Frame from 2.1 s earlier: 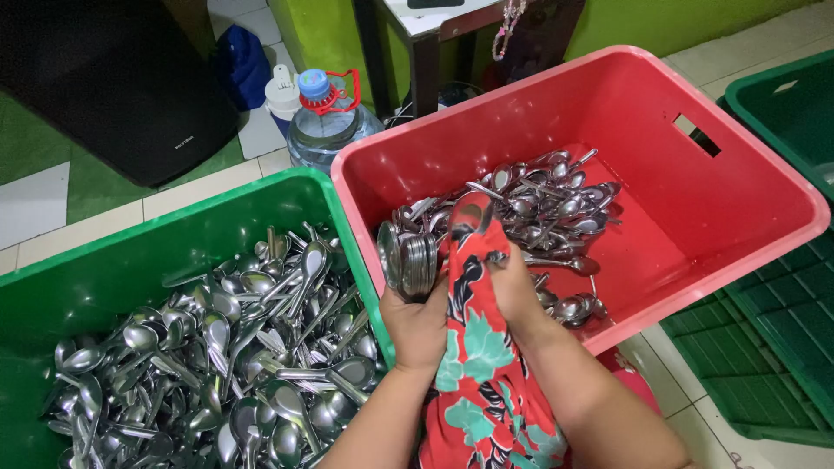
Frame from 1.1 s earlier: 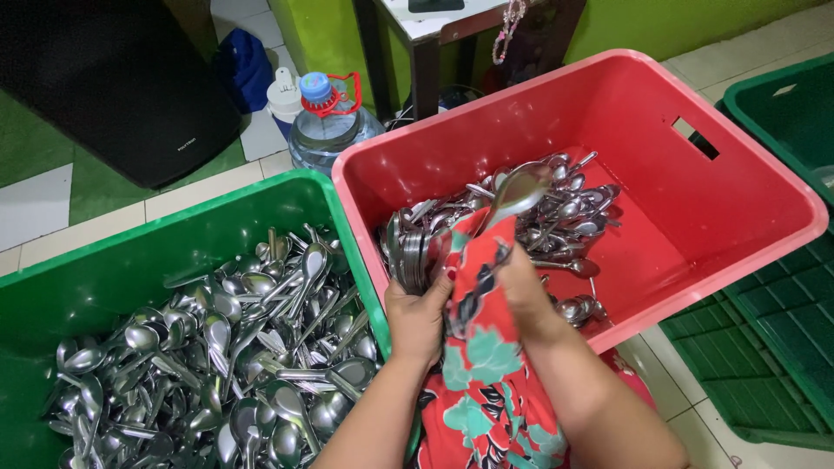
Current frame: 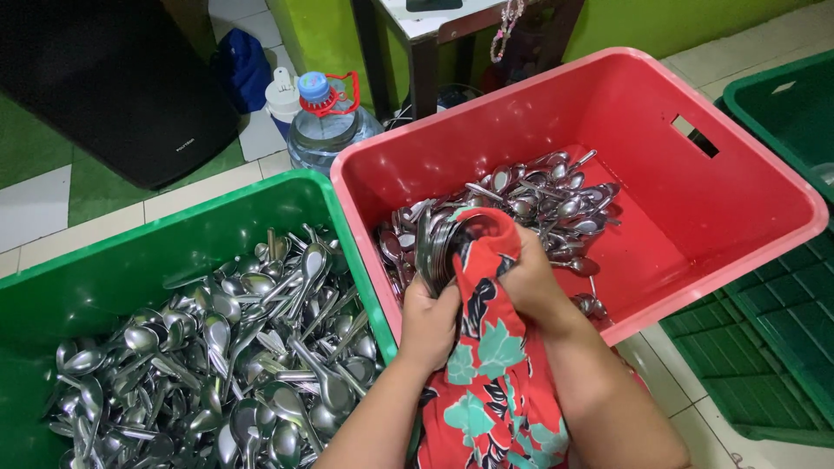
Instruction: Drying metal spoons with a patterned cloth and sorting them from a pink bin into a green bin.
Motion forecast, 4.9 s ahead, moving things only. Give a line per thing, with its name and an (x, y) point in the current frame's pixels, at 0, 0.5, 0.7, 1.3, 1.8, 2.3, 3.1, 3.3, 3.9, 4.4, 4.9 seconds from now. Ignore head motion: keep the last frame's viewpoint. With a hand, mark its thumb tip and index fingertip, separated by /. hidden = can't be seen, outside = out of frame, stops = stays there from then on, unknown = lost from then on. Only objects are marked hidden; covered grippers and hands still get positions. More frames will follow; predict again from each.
red floral cloth: (495, 345) (503, 336) (494, 338) (508, 330) (499, 330) (489, 344) (487, 348) (488, 358) (491, 347) stops
bunch of metal spoons: (438, 250) (443, 260) (435, 260) (438, 265) (435, 267) (433, 264) (418, 252) (415, 252) (433, 251) (436, 256) (432, 260)
metal spoon: hidden (515, 209) (488, 212) (492, 214) (495, 216) (487, 207) (501, 183) (403, 210) (309, 346) stops
left hand: (461, 285)/(466, 262) (469, 289)/(472, 284) (465, 286)/(465, 289) (468, 289)/(464, 296) (463, 299)/(460, 284) (459, 295)/(459, 272) (452, 267)/(440, 263) (438, 271)/(437, 264) (465, 280)/(461, 267) (469, 287)/(462, 270) (463, 283)/(460, 265)
right hand: (463, 248)/(461, 237) (503, 236)/(507, 230) (484, 254)/(493, 240) (525, 217)/(524, 201) (524, 236)/(521, 225) (467, 244)/(469, 248) (465, 256)/(466, 241) (450, 278)/(446, 250) (458, 256)/(449, 217) (502, 229)/(497, 229) (475, 238)/(479, 224)

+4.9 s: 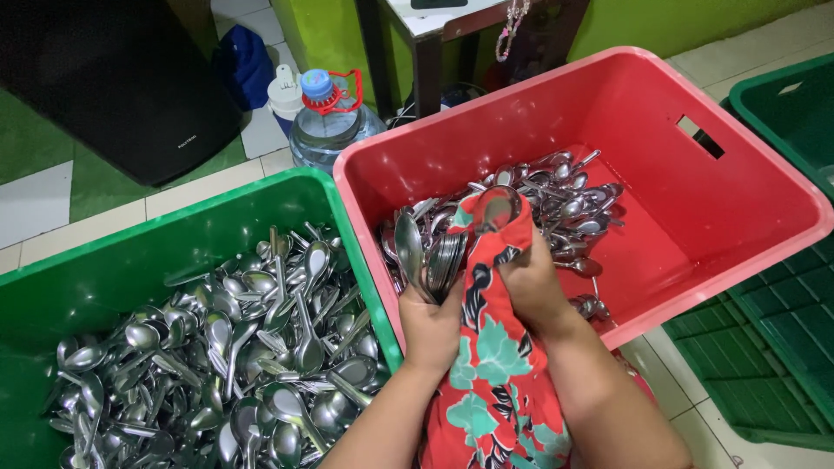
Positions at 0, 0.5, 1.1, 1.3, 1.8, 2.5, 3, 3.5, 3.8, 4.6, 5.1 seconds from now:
red floral cloth: (495, 344) (504, 334) (510, 331) (502, 334) (489, 349) (492, 353) (490, 357) (501, 351) (501, 360) (498, 353) (493, 344)
bunch of metal spoons: (433, 261) (434, 261) (439, 267) (437, 264) (425, 267) (416, 261) (418, 249) (460, 256) (473, 274) (476, 265) (461, 249)
metal spoon: (496, 211) (514, 205) (505, 227) (500, 219) (481, 215) (515, 188) hidden hidden hidden hidden hidden
left hand: (465, 284)/(462, 266) (471, 278)/(465, 291) (470, 288)/(467, 286) (470, 290)/(462, 276) (454, 282)/(443, 268) (459, 277)/(444, 272) (443, 271)/(443, 260) (473, 289)/(486, 284) (485, 321)/(493, 323) (471, 308)/(484, 291) (472, 284)/(477, 275)
right hand: (477, 238)/(481, 224) (492, 234)/(506, 198) (543, 231)/(543, 232) (512, 230)/(511, 232) (462, 253)/(460, 251) (464, 269)/(467, 250) (467, 260)/(467, 238) (476, 272)/(473, 229) (472, 259)/(465, 236) (497, 244)/(491, 232) (491, 248)/(484, 202)

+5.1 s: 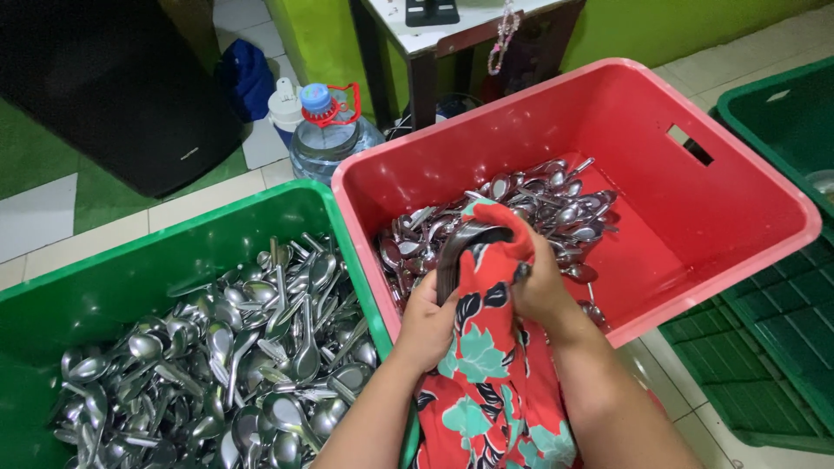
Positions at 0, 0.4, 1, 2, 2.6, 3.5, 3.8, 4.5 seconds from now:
bunch of metal spoons: (455, 255) (433, 253) (439, 256) (430, 257) (434, 260) (426, 261) (421, 261) (435, 243)
metal spoon: hidden hidden (488, 215) hidden (478, 229) (511, 208) (500, 216) (345, 334)
left hand: (466, 289)/(471, 280) (451, 282)/(449, 279) (454, 285)/(452, 288) (449, 287)/(445, 285) (452, 287)/(440, 264) (455, 286)/(437, 294) (459, 291)/(434, 296) (436, 290)/(448, 284)
right hand: (484, 253)/(475, 209) (483, 240)/(476, 229) (485, 257)/(501, 246) (494, 226)/(487, 205) (483, 260)/(483, 244) (477, 262)/(479, 254) (466, 274)/(475, 267) (449, 282)/(437, 265)

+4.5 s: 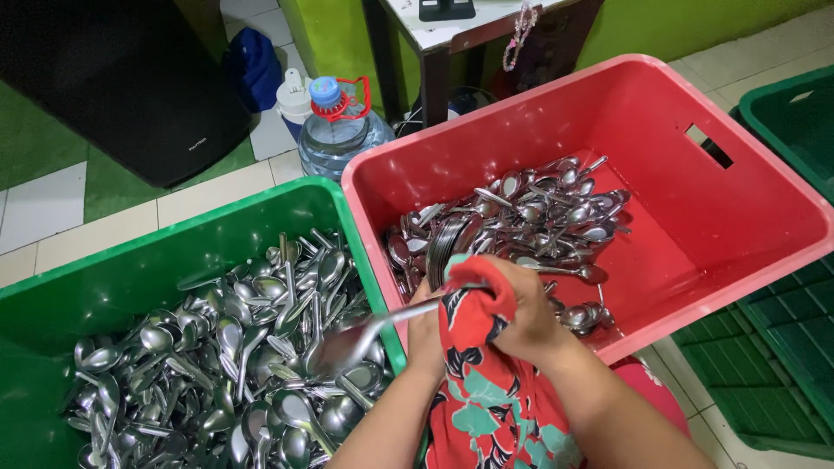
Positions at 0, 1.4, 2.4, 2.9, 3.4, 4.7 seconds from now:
red floral cloth: (487, 373) (496, 356) (496, 348) (492, 356) (508, 353) (507, 354)
bunch of metal spoons: (446, 250) (431, 265) (436, 270) (437, 265) (439, 270) (449, 265)
metal spoon: (354, 341) (302, 416) (302, 416) (302, 416) (302, 416) hidden
metal spoon: hidden (492, 225) (484, 235) (505, 222) (529, 215) hidden
left hand: (447, 298)/(459, 292) (457, 286)/(453, 296) (462, 286)/(454, 294) (456, 286)/(453, 294) (468, 294)/(453, 303) (453, 290)/(469, 290)
right hand: (461, 295)/(450, 277) (476, 263)/(484, 243) (514, 246)/(520, 220) (524, 289)/(522, 273) (493, 267)/(488, 253) (504, 245)/(477, 228)

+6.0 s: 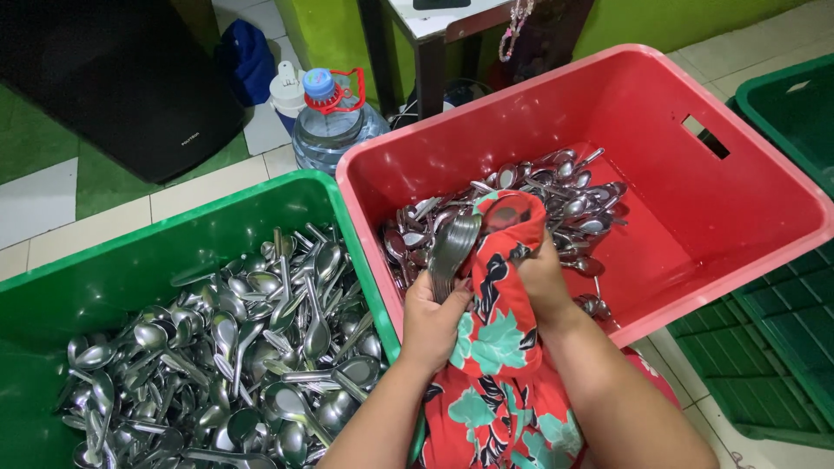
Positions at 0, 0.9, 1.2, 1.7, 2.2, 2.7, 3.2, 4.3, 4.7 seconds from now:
red floral cloth: (503, 341) (505, 334) (497, 345) (506, 341) (490, 356) (488, 362) (506, 348) (499, 345) (512, 337)
bunch of metal spoons: (452, 253) (458, 263) (449, 262) (447, 258) (434, 260) (438, 250) (472, 264) (446, 258) (458, 261)
metal spoon: (506, 214) (496, 216) (493, 216) (526, 203) (511, 199) (294, 341) (216, 369) hidden hidden
left hand: (473, 287)/(463, 288) (476, 290)/(470, 283) (464, 285)/(461, 272) (467, 287)/(456, 295) (461, 283)/(448, 280) (442, 283)/(454, 285) (484, 298)/(489, 298) (457, 284)/(462, 283) (471, 280)/(470, 288)
right hand: (484, 246)/(496, 220) (511, 237)/(517, 242) (476, 258)/(486, 249) (486, 261)/(484, 248) (478, 274)/(467, 259) (472, 274)/(459, 255) (507, 229)/(492, 207) (496, 278)/(495, 243) (499, 233)/(504, 209)

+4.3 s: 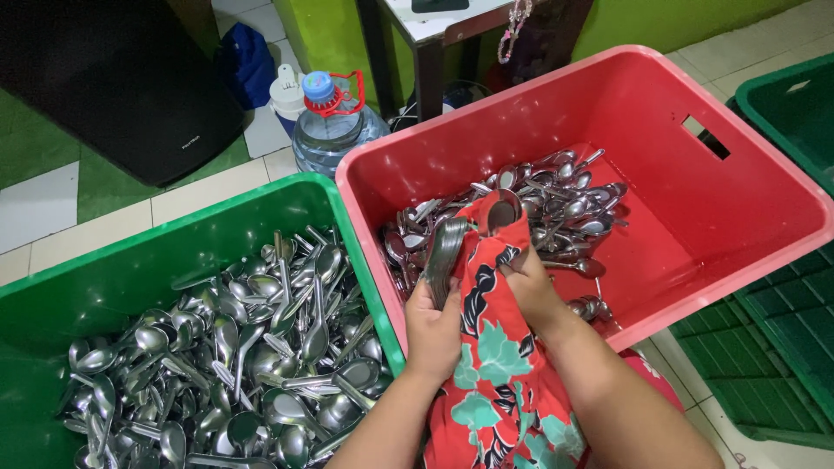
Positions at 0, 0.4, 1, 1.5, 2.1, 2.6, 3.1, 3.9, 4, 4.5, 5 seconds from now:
red floral cloth: (498, 344) (510, 336) (509, 332) (490, 347) (500, 352) (495, 364) (503, 351) (498, 345) (498, 345) (513, 332) (506, 334)
bunch of metal spoons: (444, 258) (457, 260) (451, 258) (437, 255) (439, 258) (437, 248) (464, 264) (453, 266) (451, 269) (461, 265) (465, 270)
metal spoon: (502, 212) (501, 216) (499, 222) (490, 215) (507, 202) (374, 231) (307, 321) hidden hidden hidden hidden
left hand: (456, 283)/(460, 282) (469, 279)/(469, 288) (470, 287)/(466, 284) (455, 280)/(450, 270) (465, 282)/(449, 291) (452, 296)/(458, 302) (479, 297)/(482, 303) (467, 288)/(473, 272) (468, 289)/(472, 272) (470, 296)/(473, 282) (473, 298)/(475, 287)
right hand: (494, 278)/(493, 242) (497, 233)/(502, 208) (521, 226)/(527, 214) (520, 273)/(521, 258) (493, 263)/(485, 241) (456, 285)/(454, 270) (480, 263)/(462, 231) (478, 260)/(488, 232) (476, 266)/(485, 230) (506, 221)/(512, 202) (507, 223)/(513, 217)

